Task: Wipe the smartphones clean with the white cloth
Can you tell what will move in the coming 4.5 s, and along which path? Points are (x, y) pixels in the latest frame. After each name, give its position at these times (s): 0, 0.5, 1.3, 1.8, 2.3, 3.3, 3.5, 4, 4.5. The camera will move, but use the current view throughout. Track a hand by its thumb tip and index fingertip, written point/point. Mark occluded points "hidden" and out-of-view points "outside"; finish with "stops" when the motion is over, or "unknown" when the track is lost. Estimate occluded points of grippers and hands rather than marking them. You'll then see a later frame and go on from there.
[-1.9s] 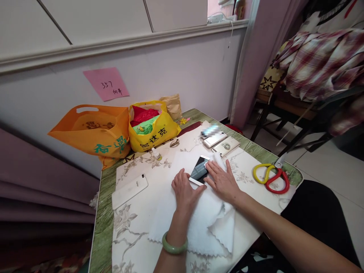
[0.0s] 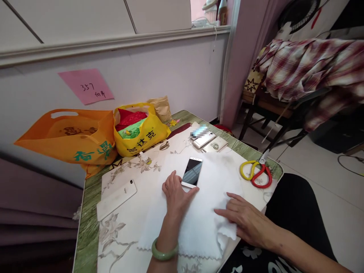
white cloth: (197, 209) (207, 209) (210, 208) (205, 215) (203, 213) (201, 213) stops
white smartphone with black screen: (192, 172) (192, 173) (189, 175) (187, 176) (187, 178) (185, 177) (185, 176) stops
left hand: (194, 188)/(183, 184) (194, 187)/(183, 183) (198, 189)/(185, 189) (192, 194)/(186, 194) (191, 193)/(183, 185) (186, 192)/(182, 182) stops
right hand: (232, 230)/(215, 217) (235, 164)/(232, 161) (219, 156)/(220, 158) (198, 164)/(194, 165) (192, 191)/(182, 182) (186, 180)/(180, 170) (189, 174)/(186, 161) (189, 180)/(182, 170) (192, 173)/(189, 161)

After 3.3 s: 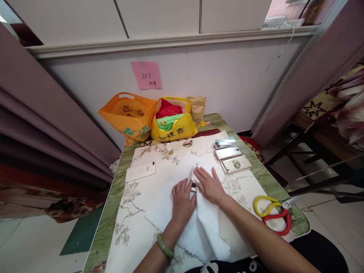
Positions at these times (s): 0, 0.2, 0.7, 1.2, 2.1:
right hand: (197, 183)/(194, 171) (201, 178)/(203, 166) (199, 184)/(197, 172) (205, 178)/(206, 166) (200, 176)/(201, 164)

